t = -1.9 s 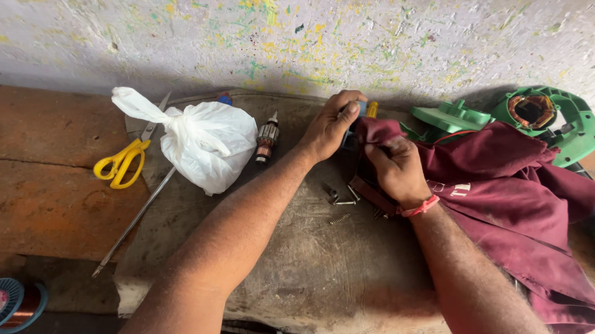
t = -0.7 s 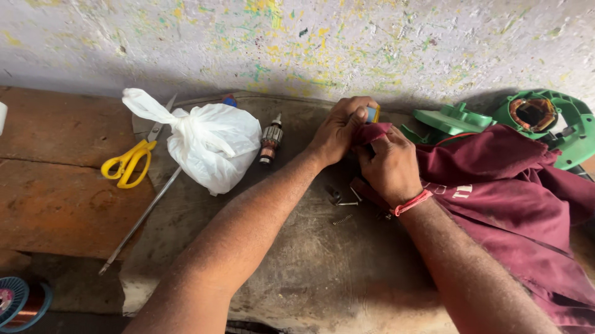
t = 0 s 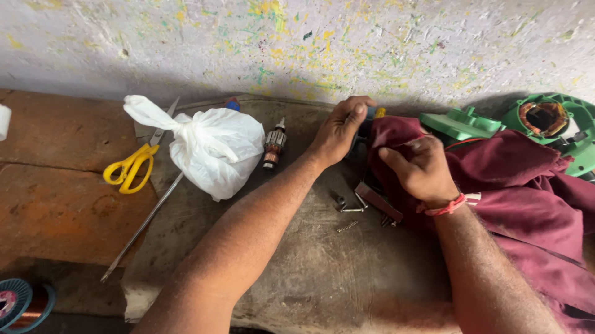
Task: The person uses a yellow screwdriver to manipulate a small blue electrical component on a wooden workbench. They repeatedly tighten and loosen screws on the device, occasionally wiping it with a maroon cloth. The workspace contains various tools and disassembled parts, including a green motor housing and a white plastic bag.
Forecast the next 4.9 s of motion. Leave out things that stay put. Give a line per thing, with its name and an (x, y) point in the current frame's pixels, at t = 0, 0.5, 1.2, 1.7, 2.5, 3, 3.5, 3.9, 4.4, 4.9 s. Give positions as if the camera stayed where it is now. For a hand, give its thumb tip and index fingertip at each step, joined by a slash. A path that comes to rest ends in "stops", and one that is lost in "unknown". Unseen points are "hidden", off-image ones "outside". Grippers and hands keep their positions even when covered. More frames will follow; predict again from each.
folded brown sandpaper strip: (377, 201) (377, 201) (377, 201) (377, 201) (377, 201) (377, 201) (377, 201) (370, 193) (390, 152) (388, 157)
left hand: (361, 108)/(374, 105) (365, 112)/(377, 103) (367, 131)/(360, 93) (372, 136)/(370, 100) (372, 143)/(369, 98) (365, 131)/(360, 102) (369, 126)/(358, 95) (364, 119)/(350, 94) (369, 123)/(352, 90) (366, 125)/(356, 90)
right hand: (386, 151)/(397, 162) (363, 146)/(365, 134) (443, 126)/(447, 115) (363, 164)/(373, 154) (438, 123)/(439, 147) (417, 130)/(434, 135) (413, 145)/(435, 143) (366, 198)/(381, 185) (384, 160)/(396, 143) (385, 157)/(384, 149)

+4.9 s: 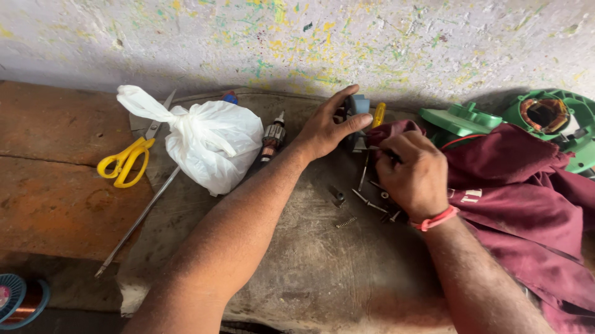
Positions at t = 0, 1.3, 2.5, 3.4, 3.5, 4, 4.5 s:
folded brown sandpaper strip: (389, 154) (366, 154) (370, 164) (362, 163) (368, 165) (360, 162) (365, 162)
left hand: (366, 121)/(356, 86) (372, 133)/(366, 95) (375, 133)/(367, 92) (372, 132)/(363, 94) (372, 133)/(364, 94) (371, 129)/(364, 94) (370, 131)/(361, 90)
right hand: (386, 154)/(385, 146) (364, 173)/(366, 159) (358, 178)/(360, 156) (351, 178)/(363, 160) (358, 180)/(361, 160) (354, 174)/(362, 160) (353, 170)/(361, 157)

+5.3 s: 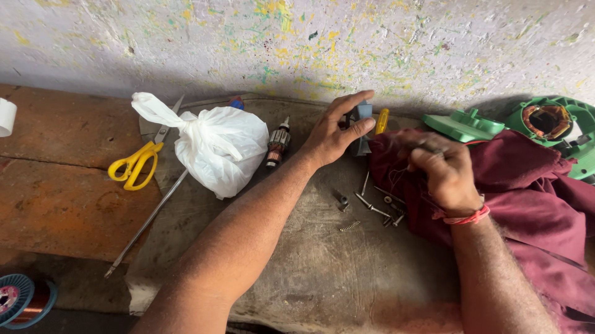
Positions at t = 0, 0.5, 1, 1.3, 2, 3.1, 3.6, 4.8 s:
folded brown sandpaper strip: (420, 146) (370, 164) (373, 165) (392, 165) (404, 155) (372, 169) (365, 160) (382, 165)
left hand: (372, 124)/(371, 94) (376, 132)/(374, 104) (372, 134)/(372, 106) (370, 130)/(370, 103) (376, 134)/(364, 88) (375, 142)/(371, 96) (373, 138)/(369, 95) (371, 133)/(367, 91)
right hand: (418, 154)/(402, 140) (364, 172)/(366, 155) (374, 170)/(365, 156) (397, 174)/(377, 163) (406, 167)/(390, 148) (370, 176)/(364, 160) (368, 170)/(367, 159) (389, 175)/(371, 156)

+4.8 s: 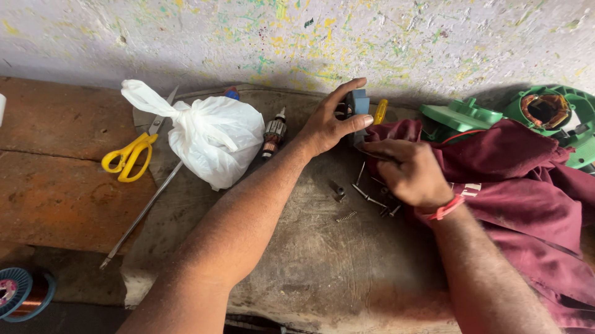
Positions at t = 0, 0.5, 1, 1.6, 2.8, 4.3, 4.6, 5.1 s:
folded brown sandpaper strip: (379, 156) (373, 153) (362, 150) (371, 158) (362, 153) (366, 153) (421, 128) (435, 121)
left hand: (368, 123)/(365, 81) (373, 124)/(368, 80) (373, 125)/(367, 81) (374, 129)/(370, 83) (372, 126)/(368, 82) (374, 128)/(371, 83) (371, 121)/(360, 70) (367, 144)/(369, 80)
right hand: (386, 165)/(369, 147) (371, 161)/(366, 140) (363, 163)/(362, 144) (370, 166)/(362, 148) (361, 161)/(361, 148) (366, 161)/(358, 146) (426, 143)/(403, 125) (437, 131)/(422, 112)

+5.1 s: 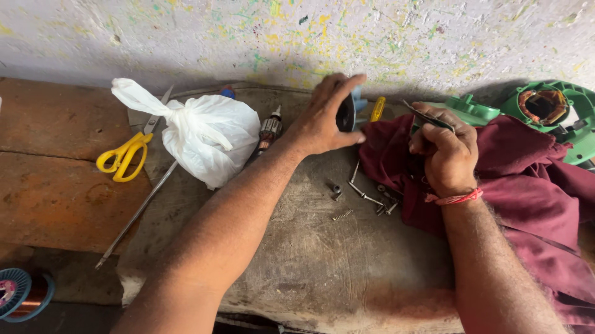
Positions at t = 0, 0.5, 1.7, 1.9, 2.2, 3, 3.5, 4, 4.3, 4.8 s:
blue plastic motor end cover: (351, 109) (347, 91) (355, 111) (355, 109) (359, 111) (355, 110) (358, 110) (355, 109) (351, 110) (354, 107)
folded brown sandpaper strip: (429, 118) (420, 120) (361, 153) (353, 147) (361, 153) (353, 149) (362, 157) (359, 149) (413, 129) (426, 121)
left hand: (361, 142)/(362, 78) (363, 111)/(333, 56) (368, 126)/(363, 88) (368, 123)/(363, 87) (372, 125)/(367, 88) (370, 124)/(364, 88) (371, 123)/(366, 88) (368, 120)/(363, 86) (363, 117)/(359, 86) (370, 132)/(358, 80)
right hand: (430, 128)/(415, 109) (421, 129)/(405, 113) (360, 158)/(357, 146) (352, 162)/(358, 152) (353, 163)/(359, 151) (350, 163)/(358, 153) (354, 168)/(356, 149) (356, 160)/(357, 147) (416, 144)/(399, 133) (426, 129)/(415, 116)

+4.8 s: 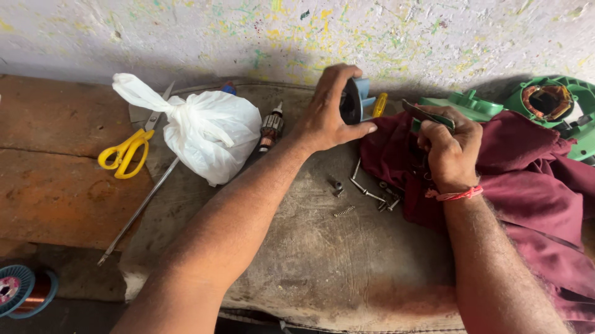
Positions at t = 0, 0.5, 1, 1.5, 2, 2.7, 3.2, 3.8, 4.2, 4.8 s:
folded brown sandpaper strip: (429, 115) (419, 126) (386, 144) (372, 149) (360, 148) (361, 151) (364, 149) (368, 155) (370, 154) (364, 155)
left hand: (372, 127)/(360, 74) (357, 99)/(343, 75) (369, 113)/(357, 84) (372, 127)/(362, 86) (371, 124)/(361, 86) (367, 127)/(359, 87) stops
right hand: (428, 124)/(417, 111) (407, 126)/(397, 125) (378, 150)/(374, 135) (364, 154)/(361, 142) (363, 153)/(363, 147) (364, 156)/(357, 145) (361, 154)/(359, 146) (364, 158)/(357, 145) stops

